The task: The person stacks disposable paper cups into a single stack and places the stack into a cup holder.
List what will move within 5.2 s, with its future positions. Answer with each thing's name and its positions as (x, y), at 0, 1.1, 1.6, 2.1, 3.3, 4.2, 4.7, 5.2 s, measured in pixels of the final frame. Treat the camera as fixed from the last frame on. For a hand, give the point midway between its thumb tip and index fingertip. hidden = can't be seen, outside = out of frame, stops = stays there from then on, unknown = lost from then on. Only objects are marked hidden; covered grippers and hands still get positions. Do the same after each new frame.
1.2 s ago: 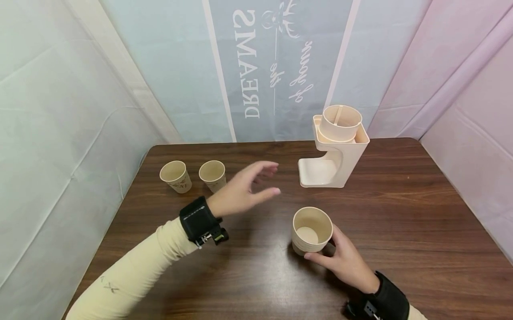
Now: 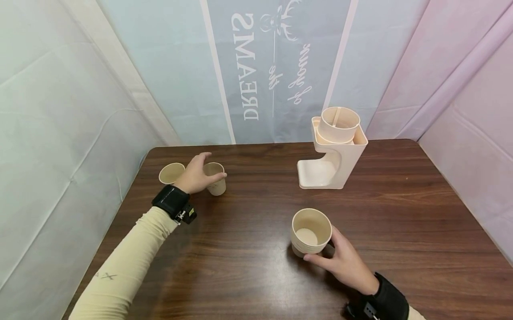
stack of beige paper cups: (310, 233) (310, 234) (310, 233) (311, 233) (310, 234) (310, 238) (309, 246) (308, 249)
beige paper cup: (215, 179) (217, 179) (219, 178) (227, 178) (261, 187) (303, 199) (312, 215) (313, 224)
left hand: (219, 163) (220, 171) (223, 169) (233, 169) (273, 181) (319, 195) (329, 210) (328, 223)

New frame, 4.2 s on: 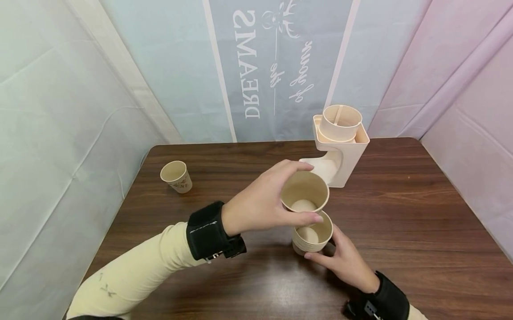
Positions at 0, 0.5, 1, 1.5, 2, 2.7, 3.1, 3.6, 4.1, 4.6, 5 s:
stack of beige paper cups: (311, 236) (309, 245) (309, 248) (309, 247) (312, 238) (312, 234) stops
beige paper cup: (305, 197) (314, 213) (314, 222) (313, 226) (314, 229) (314, 229) (313, 229) hidden hidden hidden hidden
left hand: (320, 194) (330, 209) (329, 221) (328, 226) (329, 230) (328, 230) (328, 230) (308, 197) (248, 154) (189, 146) (181, 162)

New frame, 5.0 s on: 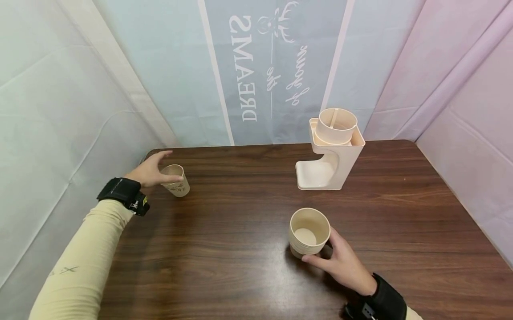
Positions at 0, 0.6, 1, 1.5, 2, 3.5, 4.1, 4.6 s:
beige paper cup: (175, 180) (175, 180) (175, 181) (180, 176) (196, 176) (250, 189) (282, 190) (302, 200)
left hand: (177, 164) (177, 175) (178, 174) (185, 167) (203, 169) (264, 179) (297, 184) (316, 194)

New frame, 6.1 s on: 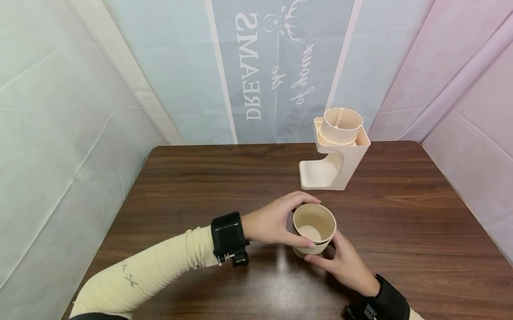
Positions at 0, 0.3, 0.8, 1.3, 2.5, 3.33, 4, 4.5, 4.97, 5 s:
stack of beige paper cups: (311, 245) (311, 241) (312, 236) (312, 235) (312, 232) (311, 232) (322, 204) (333, 178) (343, 145) (344, 143)
left hand: (321, 226) (322, 228) (322, 228) (321, 227) (309, 237) (308, 236) (318, 207) (327, 179) (336, 142) (336, 139)
right hand: (313, 239) (313, 239) (313, 239) (313, 238) (313, 239) (317, 236) (329, 208) (340, 183) (348, 147) (348, 145)

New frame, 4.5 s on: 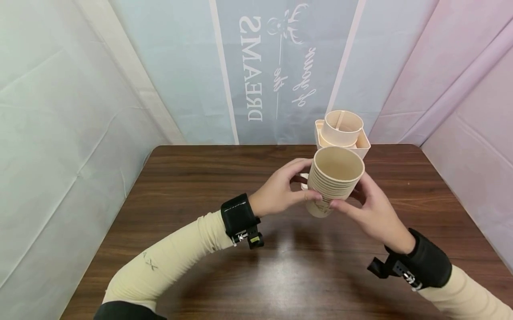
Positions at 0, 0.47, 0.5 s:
stack of beige paper cups: (333, 180) (344, 147) (345, 145)
left hand: (327, 180) (336, 144) (337, 141)
right hand: (340, 184) (349, 149) (349, 147)

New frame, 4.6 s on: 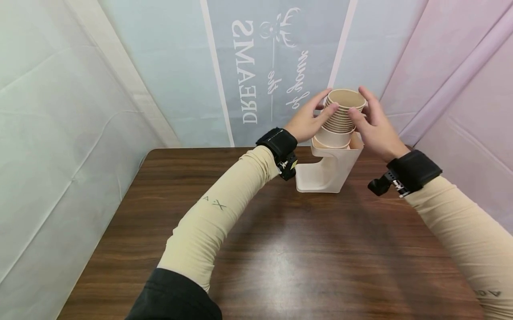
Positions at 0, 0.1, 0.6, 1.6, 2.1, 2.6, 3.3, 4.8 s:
stack of beige paper cups: (342, 112) (342, 112) (341, 114) (339, 118) (338, 122) stops
left hand: (339, 96) (339, 94) (339, 93) (337, 103) (335, 112) (334, 113) (334, 115) (333, 119)
right hand: (362, 95) (364, 93) (361, 95) (356, 105) (353, 113) (351, 115) (350, 117) (348, 120)

